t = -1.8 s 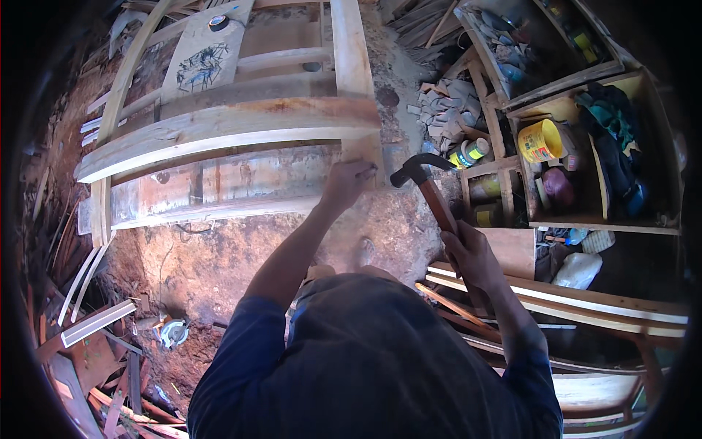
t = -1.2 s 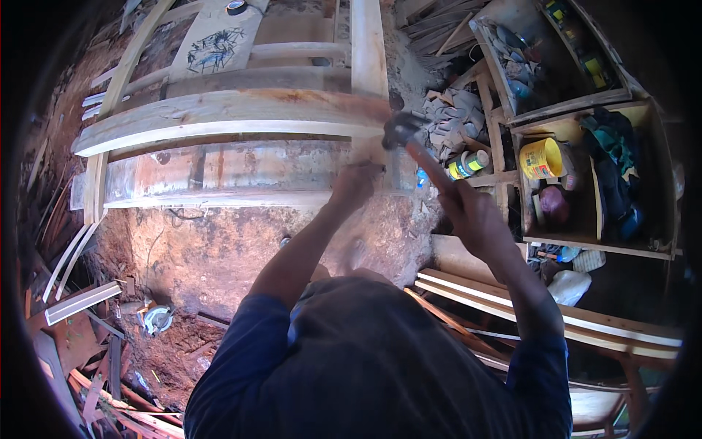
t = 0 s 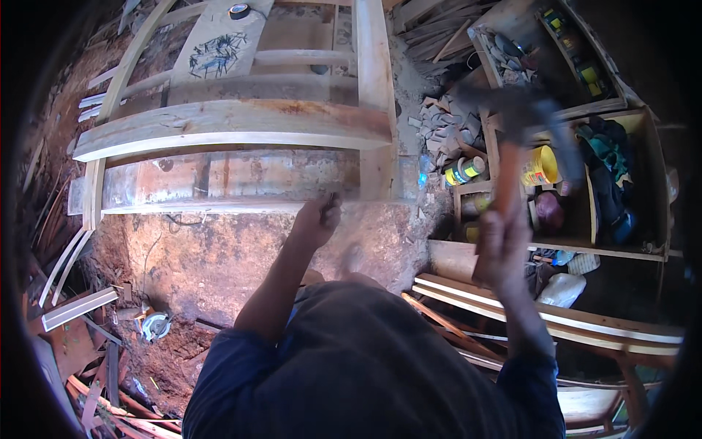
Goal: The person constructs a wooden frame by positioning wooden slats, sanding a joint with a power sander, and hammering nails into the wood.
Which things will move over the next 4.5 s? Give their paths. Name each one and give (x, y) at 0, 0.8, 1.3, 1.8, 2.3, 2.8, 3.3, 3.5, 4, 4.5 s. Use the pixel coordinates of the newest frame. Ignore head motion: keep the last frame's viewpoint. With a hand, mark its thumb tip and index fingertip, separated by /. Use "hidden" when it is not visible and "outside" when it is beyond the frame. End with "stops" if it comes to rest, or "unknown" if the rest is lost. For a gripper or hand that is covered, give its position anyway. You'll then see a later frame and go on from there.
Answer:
claw hammer with wooden handle: (510, 165) (446, 184) (453, 213) (447, 208) (425, 179) (425, 164) (543, 132) (413, 195) (418, 191) (456, 156)
handful of nails: (328, 205) (346, 181) (360, 181) (363, 176) (365, 182) (369, 187) (339, 192) hidden hidden hidden
left hand: (328, 193)/(335, 196) (351, 170)/(352, 174) (369, 185)/(366, 181) (374, 179)/(374, 177) (373, 183)/(373, 182) (375, 186)/(376, 181) (349, 186)/(355, 183) (316, 209)/(321, 216) (316, 257)/(323, 255) (312, 214)/(317, 215)
right hand: (484, 210)/(487, 213) (451, 214)/(457, 221) (454, 241)/(452, 250) (449, 239)/(450, 247) (442, 220)/(453, 220) (438, 209)/(451, 205) (512, 179)/(505, 179) (428, 234)/(436, 225) (431, 217)/(442, 217) (458, 182)/(457, 192)

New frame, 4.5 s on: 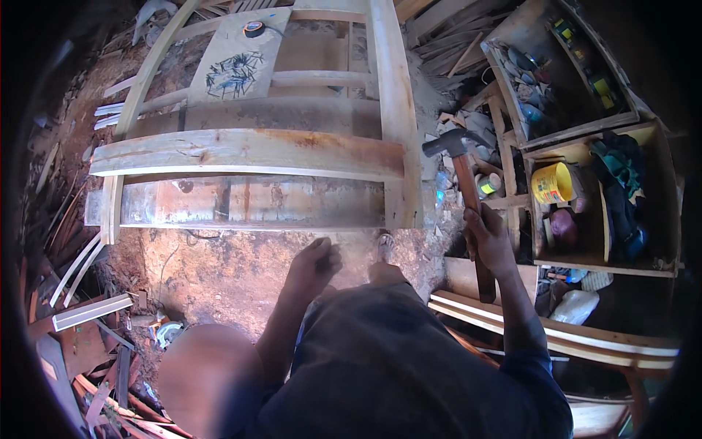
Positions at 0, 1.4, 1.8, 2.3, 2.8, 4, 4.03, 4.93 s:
claw hammer with wooden handle: (467, 184) (447, 133) (448, 138) (458, 135) (460, 123) (454, 136) (452, 129) (447, 137)
handful of nails: hidden (383, 179) (371, 166) (391, 157) (400, 162) hidden hidden hidden
left hand: (327, 243)/(332, 243) (367, 163)/(374, 160) (378, 156)/(383, 165) (401, 152)/(395, 153) (411, 159)/(406, 157) (354, 146)/(355, 143) (354, 146)/(354, 143) (348, 152)/(353, 153)
right hand: (469, 211)/(468, 220) (465, 151)/(465, 157) (466, 156)/(466, 162) (475, 153)/(475, 159) (489, 138)/(487, 135) (483, 129)/(483, 122) (481, 127)/(480, 120) (472, 143)/(470, 136)

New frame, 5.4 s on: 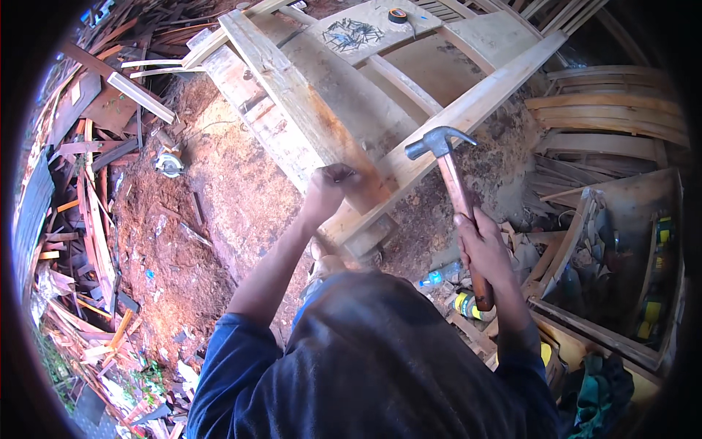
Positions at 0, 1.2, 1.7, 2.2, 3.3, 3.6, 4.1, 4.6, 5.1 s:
claw hammer with wooden handle: (455, 184) (428, 199) (401, 196) (400, 201) (398, 210) (516, 147) (358, 148) (209, 150) (185, 116)
handful of nails: (346, 178) (345, 202) (351, 199) (350, 199) hidden hidden hidden hidden hidden
left hand: (356, 174)/(354, 177) (355, 200)/(355, 197) (354, 204)/(359, 196) (353, 201)/(358, 195) (364, 143)/(357, 136) (359, 144)/(351, 137) (274, 143)/(282, 149) (189, 215)/(195, 212) (154, 146)/(150, 150)
right hand: (459, 217)/(459, 227) (439, 230)/(443, 235) (423, 233)/(441, 222) (424, 235)/(439, 228) (438, 237)/(442, 232) (450, 226)/(461, 225) (354, 184)/(356, 194) (211, 169)/(216, 177) (187, 133)/(197, 130)

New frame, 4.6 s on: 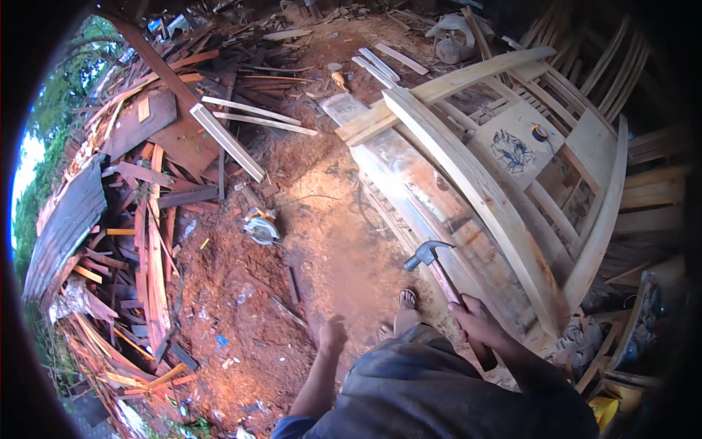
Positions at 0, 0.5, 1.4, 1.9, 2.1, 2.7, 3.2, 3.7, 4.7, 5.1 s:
claw hammer with wooden handle: (443, 282) (359, 211) (337, 178) (352, 158) (353, 173) (383, 119) (396, 113) (418, 87) (400, 115) (376, 162)
left hand: (338, 319)/(344, 315) (285, 225)/(281, 229) (311, 128)/(310, 131) (363, 113)/(364, 116) (375, 129)/(378, 130) (376, 130)/(379, 131) (374, 131)/(378, 133) (390, 117)/(393, 110) (395, 124)/(397, 118) (374, 115)/(376, 118)
right hand: (451, 305)/(456, 313) (372, 238)/(379, 234) (314, 183)/(314, 194) (332, 165)/(332, 175) (332, 180)/(331, 189) (361, 129)/(364, 141) (364, 124)/(370, 136) (378, 99)/(386, 112) (366, 123)/(369, 132) (359, 169)/(357, 180)

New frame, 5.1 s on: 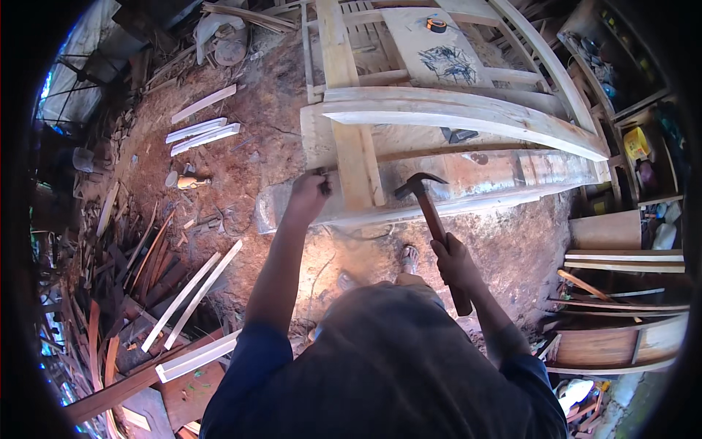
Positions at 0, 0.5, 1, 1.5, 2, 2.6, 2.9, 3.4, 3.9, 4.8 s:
claw hammer with wooden handle: (431, 216) (423, 189) (427, 217) (426, 194) (389, 198) (431, 176) (474, 115) (510, 158) (479, 217) (434, 206)
handful of nails: (325, 184) (325, 207) (336, 186) (342, 191) (347, 192) (328, 190) hidden hidden hidden hidden
thick curved wooden beam: (477, 112) (477, 112) (477, 112) (477, 112) (477, 112) (477, 112) (477, 112) (477, 112) (477, 112) (464, 133)
left hand: (328, 174)/(327, 174) (318, 190)/(322, 193) (349, 183)/(350, 187) (352, 191)/(352, 186) (351, 192)/(354, 188) (342, 184)/(345, 179) (353, 162)/(349, 151) (357, 160)/(355, 149) (357, 161)/(355, 151) (327, 135)/(323, 153)
right hand: (435, 242)/(439, 250) (437, 221)/(446, 222) (429, 240)/(432, 250) (433, 229)/(438, 237) (408, 231)/(417, 232) (438, 220)/(448, 225) (423, 207)/(436, 201) (406, 210)/(415, 215) (401, 236)/(410, 230) (433, 232)/(436, 242)

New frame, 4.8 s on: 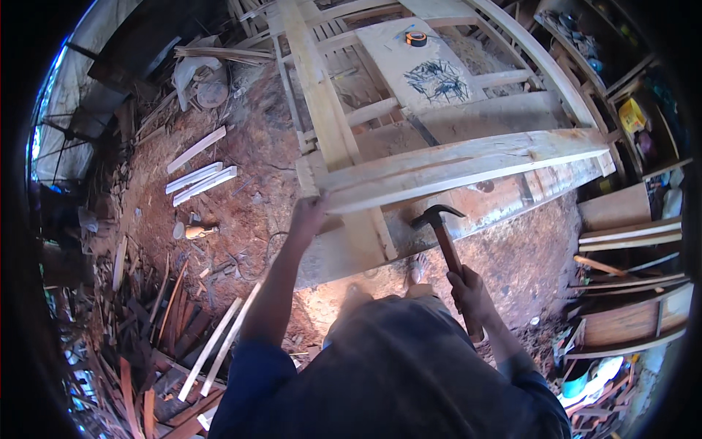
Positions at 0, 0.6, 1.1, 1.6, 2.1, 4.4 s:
claw hammer with wooden handle: (448, 247) (427, 273) (424, 276) (425, 279) stops
handful of nails: hidden (306, 230) (316, 225) (328, 220) (340, 215) hidden
thick curved wooden beam: (466, 162) (459, 176) (458, 173) (477, 178) (471, 185) (481, 175)
left hand: (327, 191)/(327, 207) (308, 219)/(311, 218) (341, 197)/(334, 216) (351, 210)/(348, 222) (346, 197)/(346, 199) (384, 186)/(383, 171)
right hand: (450, 275)/(453, 282) (419, 286)/(417, 294) (416, 293)/(413, 293) (419, 293)/(414, 299) (418, 296)/(412, 302) (421, 319)/(429, 326)

